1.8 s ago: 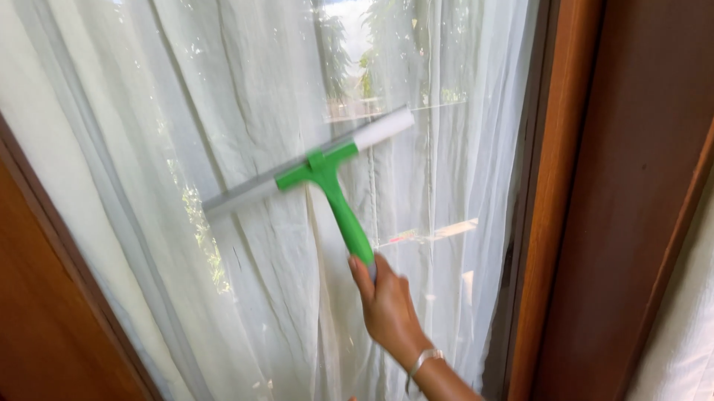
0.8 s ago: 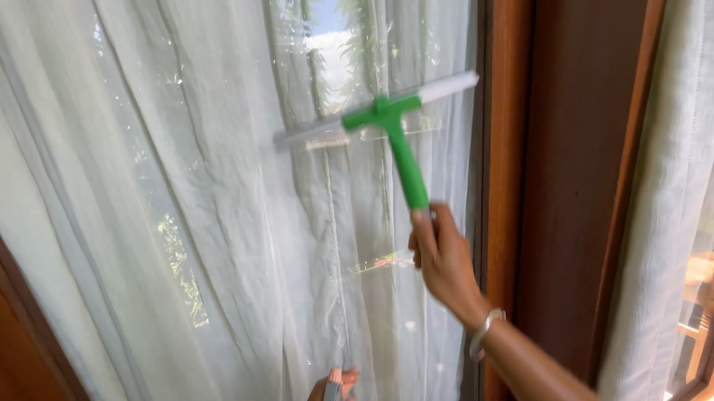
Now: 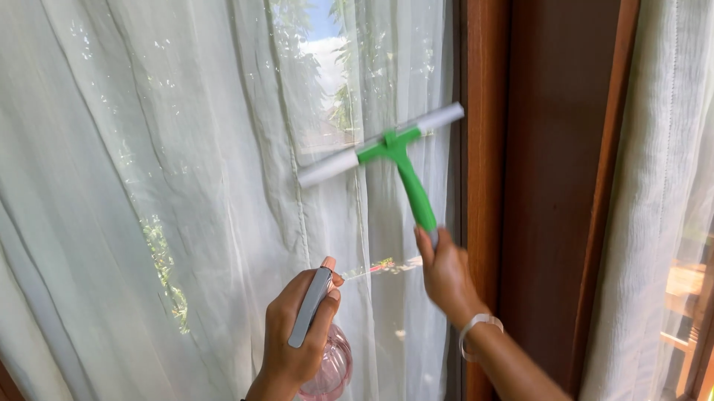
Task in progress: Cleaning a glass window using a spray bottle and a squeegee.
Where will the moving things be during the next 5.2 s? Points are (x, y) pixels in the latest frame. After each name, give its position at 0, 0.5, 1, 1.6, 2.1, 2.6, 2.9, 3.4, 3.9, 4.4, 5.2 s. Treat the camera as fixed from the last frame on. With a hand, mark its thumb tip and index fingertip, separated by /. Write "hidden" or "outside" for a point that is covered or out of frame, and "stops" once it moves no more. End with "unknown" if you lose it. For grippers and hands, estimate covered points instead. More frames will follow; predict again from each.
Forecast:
green squeegee: (396, 153) (397, 196) outside (399, 138) (408, 282) (404, 351) (405, 277) (420, 316) outside (419, 339) outside
pink spray bottle: (320, 340) (320, 368) (315, 354) (314, 389) outside outside outside outside outside outside outside
left hand: (331, 298)/(340, 291) (329, 325)/(339, 322) (326, 343)/(336, 333) (319, 361)/(326, 356) (336, 383)/(346, 373) outside outside outside outside outside outside
right hand: (417, 237)/(426, 255) (434, 289)/(443, 289) (407, 53)/(414, 100) (405, 226)/(409, 256) (409, 362)/(408, 380) outside (429, 376)/(425, 391) (425, 399)/outside outside outside outside

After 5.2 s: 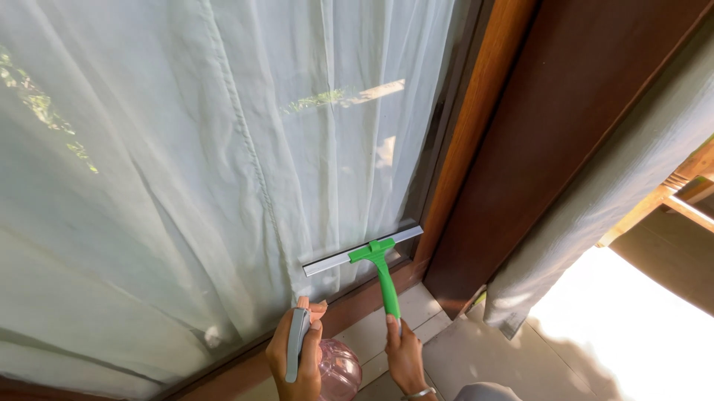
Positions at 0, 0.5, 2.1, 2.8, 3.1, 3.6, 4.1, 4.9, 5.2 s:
green squeegee: (377, 256) (371, 156) hidden hidden outside hidden outside hidden hidden
pink spray bottle: (326, 356) (320, 362) hidden outside hidden hidden hidden hidden hidden
right hand: (391, 317)/(386, 338) (390, 238)/(381, 254) outside outside outside unknown

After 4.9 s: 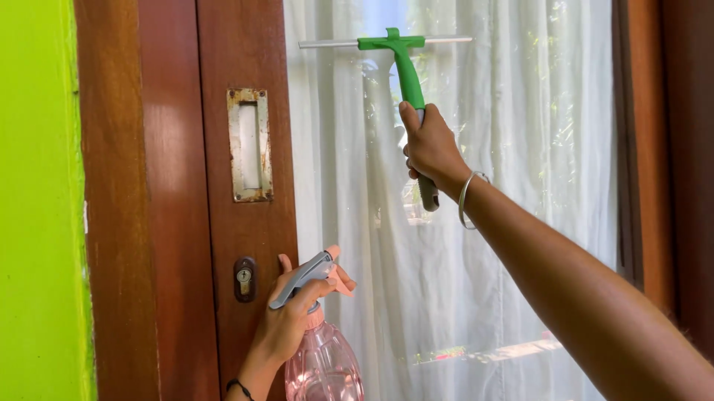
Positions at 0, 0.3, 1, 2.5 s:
green squeegee: (399, 51) (388, 77) (407, 111) (417, 133)
pink spray bottle: (320, 340) (323, 343) (324, 363) outside
left hand: (324, 277)/(344, 297) (332, 279)/(345, 302) (341, 281)/(353, 293) (352, 374)/(364, 374)
right hand: (404, 106)/(412, 129) (398, 141)/(406, 162) (436, 172)/(440, 199) (449, 212)/(445, 223)

